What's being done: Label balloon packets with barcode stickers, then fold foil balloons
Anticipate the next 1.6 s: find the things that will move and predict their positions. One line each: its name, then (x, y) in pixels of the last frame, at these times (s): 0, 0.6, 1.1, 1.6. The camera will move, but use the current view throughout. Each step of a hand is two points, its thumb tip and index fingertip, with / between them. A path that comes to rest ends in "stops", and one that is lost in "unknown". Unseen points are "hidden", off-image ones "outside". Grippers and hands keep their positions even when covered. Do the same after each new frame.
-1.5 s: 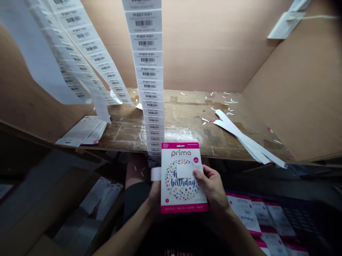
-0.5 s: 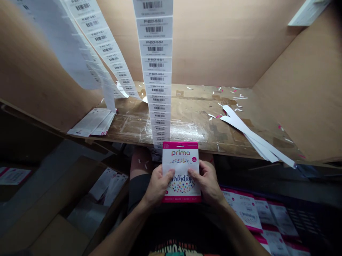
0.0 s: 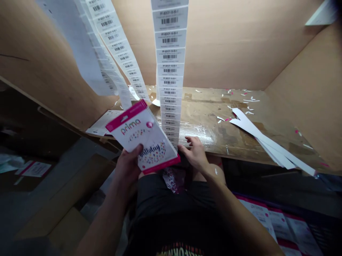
stack of pink and white balloon packets: (142, 138) (173, 125) (176, 128) (171, 123)
long strip of barcode stickers: (170, 78) (188, 69) (193, 64) (187, 66)
white paper band: (142, 141) (172, 121) (174, 124) (170, 120)
left hand: (146, 147)/(144, 140) (171, 125)/(171, 122) (174, 127)/(172, 123) (172, 123)/(168, 121)
right hand: (180, 145)/(184, 141) (189, 153)/(193, 148) (195, 156)/(192, 154) (196, 176)/(189, 176)

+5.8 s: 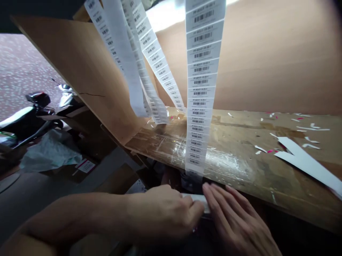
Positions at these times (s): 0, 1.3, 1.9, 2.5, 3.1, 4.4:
stack of pink and white balloon packets: hidden (232, 160) (229, 170) (237, 182) (238, 192) (213, 215)
white paper band: hidden hidden outside (330, 217) (278, 199) (176, 205)
left hand: (187, 211)/(191, 215) (231, 157)/(231, 156) (225, 166)/(225, 166) (239, 178)/(227, 166) (240, 187)/(228, 175) (195, 199)/(212, 202)

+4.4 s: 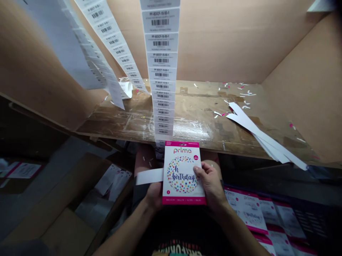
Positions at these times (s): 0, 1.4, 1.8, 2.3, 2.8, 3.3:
stack of pink and white balloon packets: (183, 174) (180, 172) (179, 171) (177, 172) (140, 127) (177, 124)
long strip of barcode stickers: (163, 75) (163, 75) (163, 75) (163, 75) (164, 76) (173, 68)
white paper band: (151, 176) (179, 172) (179, 172) (177, 173) (144, 131) (178, 125)
left hand: (168, 166)/(182, 165) (168, 171)/(171, 169) (169, 168)/(172, 165) (174, 172)/(174, 168) (141, 135)/(138, 129) (177, 126)/(175, 121)
right hand: (193, 167)/(194, 167) (190, 169)/(191, 168) (189, 168)/(190, 167) (187, 170)/(187, 168) (170, 154)/(171, 154) (184, 160)/(188, 156)

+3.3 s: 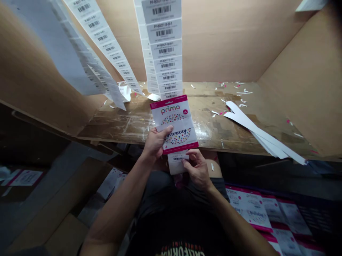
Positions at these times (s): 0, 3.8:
long strip of barcode stickers: (168, 71) (169, 35)
left hand: (174, 127)/(172, 122) (157, 179)/(160, 178)
right hand: (183, 160)/(187, 156) (195, 156)/(195, 156)

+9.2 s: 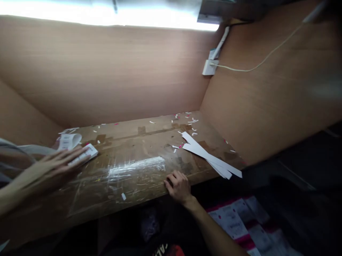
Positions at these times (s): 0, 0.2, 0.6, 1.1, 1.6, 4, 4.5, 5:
pile of white paper strips: (209, 157) (210, 158) (211, 155) (225, 145) hidden hidden hidden hidden
right hand: (166, 180)/(167, 181) (194, 158)/(196, 149) (201, 150)/(204, 144) (217, 137)/(218, 135) (152, 171)/(148, 166) unknown

